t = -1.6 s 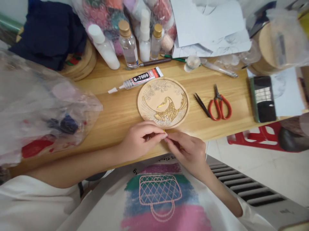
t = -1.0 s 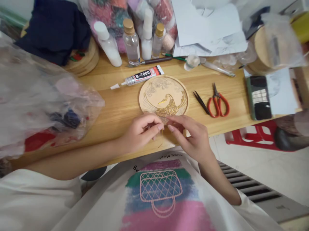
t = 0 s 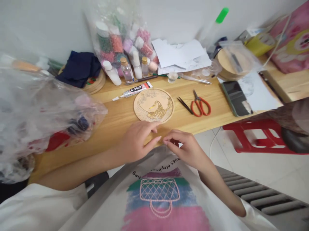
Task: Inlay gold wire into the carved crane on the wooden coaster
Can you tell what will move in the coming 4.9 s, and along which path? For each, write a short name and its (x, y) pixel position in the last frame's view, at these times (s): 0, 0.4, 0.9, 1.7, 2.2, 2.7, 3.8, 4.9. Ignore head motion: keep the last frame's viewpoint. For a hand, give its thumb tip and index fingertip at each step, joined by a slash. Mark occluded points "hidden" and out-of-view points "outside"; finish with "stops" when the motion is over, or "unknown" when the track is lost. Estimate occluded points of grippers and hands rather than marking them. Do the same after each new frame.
round wooden coaster with crane design: (154, 106) (154, 106) (154, 106) (154, 106) (154, 106) (154, 106) (160, 115) (157, 112)
thin gold wire: (162, 138) (161, 140) (166, 143) (167, 134) (165, 135) (159, 129) hidden hidden
left hand: (157, 135)/(160, 125) (157, 143)/(159, 147) (157, 144)/(157, 151) (158, 138)/(160, 145) (162, 133)/(160, 143) (155, 132)/(156, 136) (144, 115)/(145, 118) (145, 120)/(146, 121)
right hand: (164, 141)/(163, 145) (169, 139)/(166, 140) (178, 140)/(173, 138) (170, 133)/(169, 138) (170, 135)/(166, 135) (173, 117)/(171, 118) (182, 115)/(185, 110) (180, 109)/(177, 105)

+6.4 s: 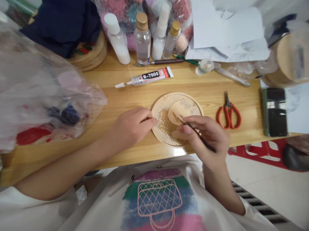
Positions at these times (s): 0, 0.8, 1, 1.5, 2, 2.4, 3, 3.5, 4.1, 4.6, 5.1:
black tweezers: (197, 133) (189, 132) (189, 132) (189, 129) (185, 128) stops
left hand: (154, 122)/(154, 125) (152, 121)/(150, 126) (153, 121)/(151, 126) (153, 120)/(151, 128) (153, 121)/(151, 127) (153, 121)/(151, 127) (154, 121)/(150, 127) (155, 119)/(151, 125) (153, 115)/(152, 120) stops
right hand: (183, 130)/(183, 120) (177, 133)/(174, 124) (177, 133)/(174, 124) (176, 130)/(174, 124) (172, 129)/(167, 125) stops

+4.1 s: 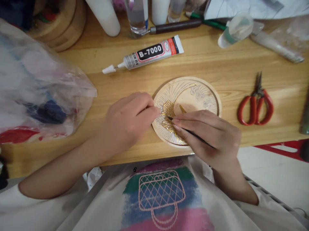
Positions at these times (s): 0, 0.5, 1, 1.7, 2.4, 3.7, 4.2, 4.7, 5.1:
round wooden coaster with crane design: (187, 112) (187, 112) (187, 112) (187, 112) (187, 112) (185, 116) (182, 126) (182, 124) (182, 122)
black tweezers: (193, 132) (194, 133) (193, 132) (191, 131) (191, 131) (224, 113) (222, 154) (252, 127) (240, 112)
left hand: (154, 109)/(153, 115) (155, 110)/(154, 116) (155, 110)/(154, 116) (156, 114)/(153, 118) (155, 119)/(151, 128) (156, 115)/(155, 118) (160, 105)/(157, 110) (159, 100)/(160, 104) (162, 101)/(164, 99)
right hand: (178, 130)/(172, 126) (179, 130)/(175, 125) (177, 129)/(173, 125) (177, 125)/(173, 124) (176, 126)/(173, 125) (207, 107)/(210, 101) (206, 142)/(215, 138) (222, 114)/(241, 107) (220, 103)/(229, 96)

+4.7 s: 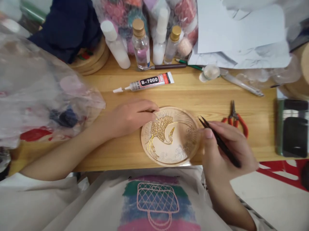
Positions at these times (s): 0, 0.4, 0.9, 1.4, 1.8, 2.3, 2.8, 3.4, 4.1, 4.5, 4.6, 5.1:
black tweezers: (221, 142) (212, 130) (211, 129) (210, 129) (187, 132) (181, 131) (181, 131) (180, 132) stops
left hand: (153, 115)/(155, 119) (156, 116)/(158, 115) (157, 115)/(158, 115) (158, 115)/(158, 116) (158, 114)/(158, 115) (158, 115)/(157, 117) (158, 115)/(157, 114) (155, 112)/(156, 116) (154, 115)/(150, 122) (151, 127)/(149, 132) (150, 128)/(151, 131) (157, 131)/(160, 128)
right hand: (202, 131)/(211, 126) (199, 121)/(204, 117) (199, 120)/(202, 117) (195, 121)/(200, 116) (172, 129)/(169, 125) (168, 129)/(164, 126) stops

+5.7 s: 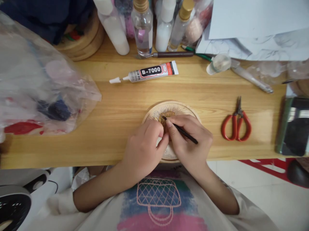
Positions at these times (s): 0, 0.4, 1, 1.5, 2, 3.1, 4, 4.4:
round wooden coaster with crane design: (172, 132) (172, 132) (172, 133) (164, 135) (165, 132) stops
black tweezers: (181, 130) (181, 130) (213, 118) (204, 137) (215, 135) (212, 120) (195, 125) (192, 125)
left hand: (164, 130)/(161, 139) (167, 139)/(166, 135) (157, 138)/(160, 136) (148, 125)/(154, 122) (154, 109)/(154, 111) (156, 118)/(155, 124) stops
right hand: (170, 124)/(166, 124) (170, 124)/(166, 123) (195, 113)/(196, 111) (193, 127)/(193, 124) (200, 124)/(202, 121) (198, 111)/(201, 107) (179, 123)/(179, 117) (177, 124)/(177, 119)

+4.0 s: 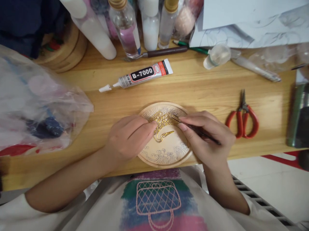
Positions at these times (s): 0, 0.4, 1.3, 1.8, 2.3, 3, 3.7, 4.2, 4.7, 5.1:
black tweezers: (196, 129) (193, 129) (192, 129) (193, 129) (195, 128) (190, 129) (189, 130) (186, 131) stops
left hand: (153, 125)/(154, 131) (153, 125)/(155, 131) (152, 123)/(153, 128) (151, 123)/(153, 128) (151, 124)/(153, 128) (153, 122)/(154, 124) (155, 119)/(154, 124) (158, 119)/(154, 127) (163, 116)/(158, 124) (167, 115)/(163, 123)
right hand: (179, 127)/(177, 121) (176, 128)/(175, 123) (176, 127)/(176, 123) (177, 126)/(176, 122) (177, 125)/(176, 120) (175, 125)/(171, 122) (175, 124)/(171, 124) stops

